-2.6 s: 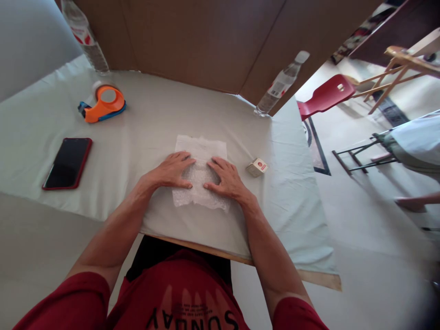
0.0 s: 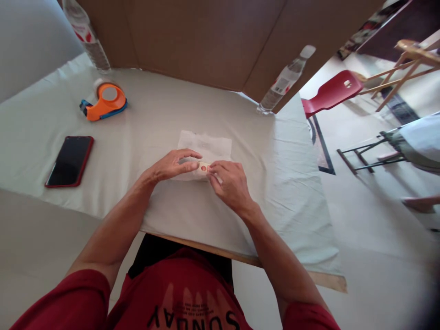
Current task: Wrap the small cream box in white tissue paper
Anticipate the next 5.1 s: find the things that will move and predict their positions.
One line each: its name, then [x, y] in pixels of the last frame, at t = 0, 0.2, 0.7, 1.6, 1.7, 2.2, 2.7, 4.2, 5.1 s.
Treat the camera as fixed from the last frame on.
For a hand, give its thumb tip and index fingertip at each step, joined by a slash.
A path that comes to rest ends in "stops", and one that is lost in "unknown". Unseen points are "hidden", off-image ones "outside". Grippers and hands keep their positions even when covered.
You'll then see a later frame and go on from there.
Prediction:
small cream box: [203, 170] [203, 170] [201, 178] hidden hidden hidden hidden [207, 181] hidden
white tissue paper sheet: [204, 158] [203, 156] [205, 160] [195, 172] [195, 172] [197, 160] [206, 158] [210, 167] [209, 165]
left hand: [200, 165]/[203, 159] [199, 166]/[198, 160] [196, 169]/[195, 170] [196, 168]/[195, 167] [195, 165]/[195, 161] [179, 169]/[172, 164] [187, 167]/[186, 164] [196, 183]/[202, 183] [200, 182]/[200, 183]
right hand: [211, 173]/[209, 175] [207, 164]/[211, 168] [203, 171]/[207, 174] [194, 178]/[194, 174] [193, 178]/[194, 174] [192, 178]/[192, 174] [191, 178]/[191, 165] [224, 181]/[230, 175] [214, 171]/[221, 154]

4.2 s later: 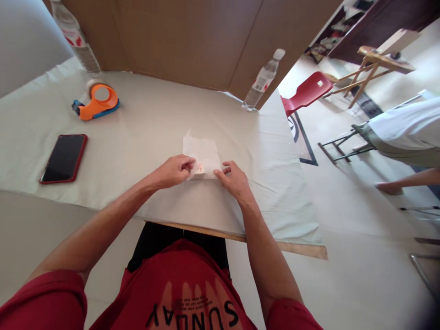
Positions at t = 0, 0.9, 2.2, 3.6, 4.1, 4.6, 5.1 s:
white tissue paper sheet: [201, 159] [201, 156] [198, 153] [198, 154] [198, 159] [198, 174] [200, 167]
left hand: [189, 172]/[195, 172] [193, 171]/[193, 173] [201, 166]/[195, 168] [198, 169]/[204, 164] [197, 168]/[192, 149] [198, 173]/[193, 167] [193, 173]/[197, 162]
right hand: [215, 171]/[221, 166] [205, 161]/[211, 146] [204, 173]/[199, 151] [199, 147]/[201, 147] [201, 154]/[201, 154] [199, 180]/[196, 171] [203, 169]/[198, 165]

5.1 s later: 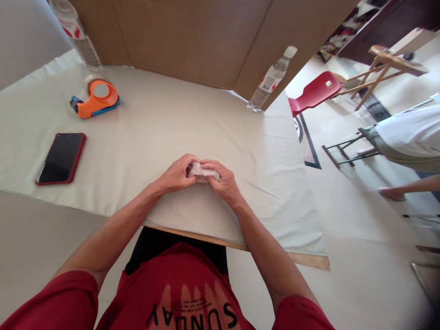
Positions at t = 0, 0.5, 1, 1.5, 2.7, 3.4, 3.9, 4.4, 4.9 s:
small cream box: [201, 177] [198, 180] [196, 176] [196, 176] [194, 177] [193, 176] [194, 171] stops
white tissue paper sheet: [202, 171] [197, 175] [196, 172] [196, 171] [194, 175] [191, 174] [193, 171] stops
left hand: [194, 177]/[199, 166] [199, 170]/[193, 172] [196, 175]/[198, 167] [196, 175]/[200, 167] [197, 171]/[198, 168] [195, 167]/[197, 167] [193, 165]/[195, 163] [184, 157]/[188, 155] [194, 168]/[191, 155]
right hand: [205, 174]/[200, 168] [200, 166]/[201, 170] [200, 167]/[198, 162] [202, 163]/[198, 159] [199, 167]/[194, 169] [197, 170]/[192, 171] [201, 168]/[198, 163] [204, 166]/[203, 156] [198, 162]/[196, 161]

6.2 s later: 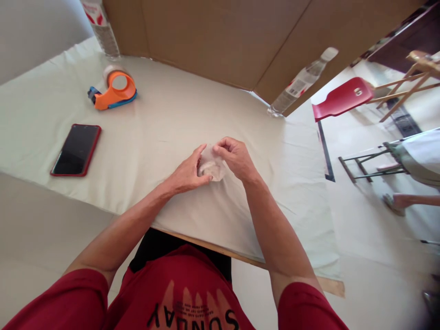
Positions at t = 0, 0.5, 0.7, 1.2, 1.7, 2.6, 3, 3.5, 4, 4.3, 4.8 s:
small cream box: [212, 171] [210, 176] [210, 177] [214, 177] [212, 176] [210, 172] [210, 172] [210, 172] [250, 166] [261, 171] [266, 172]
left hand: [211, 178]/[205, 145] [210, 168]/[210, 162] [209, 168]/[211, 161] [208, 166]/[213, 157] [210, 168]/[204, 160] [187, 150]/[188, 145] [199, 158]/[197, 155] [197, 167]/[200, 161] [205, 187]/[208, 160] stops
right hand: [215, 147]/[217, 151] [232, 135]/[232, 135] [221, 152]/[223, 150] [222, 160]/[222, 163] [230, 156]/[229, 161] [238, 156]/[237, 150] [224, 167]/[221, 163] [219, 185]/[217, 180] [244, 172]/[250, 162] [258, 173]/[272, 161] [215, 173]/[215, 161]

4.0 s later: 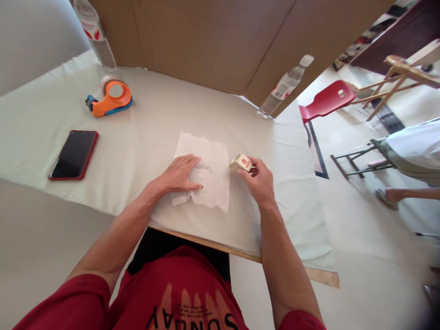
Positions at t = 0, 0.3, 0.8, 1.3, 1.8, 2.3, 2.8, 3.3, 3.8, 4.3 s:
small cream box: [241, 164] [253, 169] [256, 169] [256, 169] [256, 169] [251, 163] [206, 172] stops
left hand: [200, 186]/[202, 160] [200, 187]/[203, 162] [200, 188]/[202, 162] [191, 186]/[193, 159] [191, 184]/[194, 159] [192, 190]/[198, 164] [194, 188]/[198, 162] [193, 188]/[199, 163] [199, 183]/[206, 162] [199, 180]/[207, 165]
right hand: [236, 170]/[242, 160] [250, 170]/[263, 159] [209, 172]/[209, 161] [215, 171]/[217, 161] [227, 167]/[226, 159] [244, 169]/[251, 155] [207, 181]/[206, 162] [209, 182]/[206, 165] [210, 198]/[210, 188] [211, 205]/[202, 198]

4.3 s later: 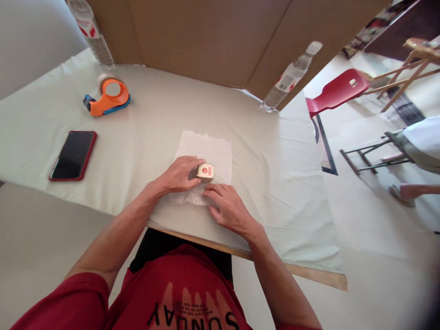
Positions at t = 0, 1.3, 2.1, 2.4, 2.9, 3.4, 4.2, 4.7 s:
white tissue paper sheet: [202, 168] [205, 157] [205, 157] [205, 158] stops
left hand: [199, 179]/[207, 164] [199, 167]/[197, 169] stops
right hand: [211, 205]/[202, 197] [212, 169]/[213, 172] [212, 168]/[214, 171] [213, 168]/[213, 172] [213, 169]/[214, 172] stops

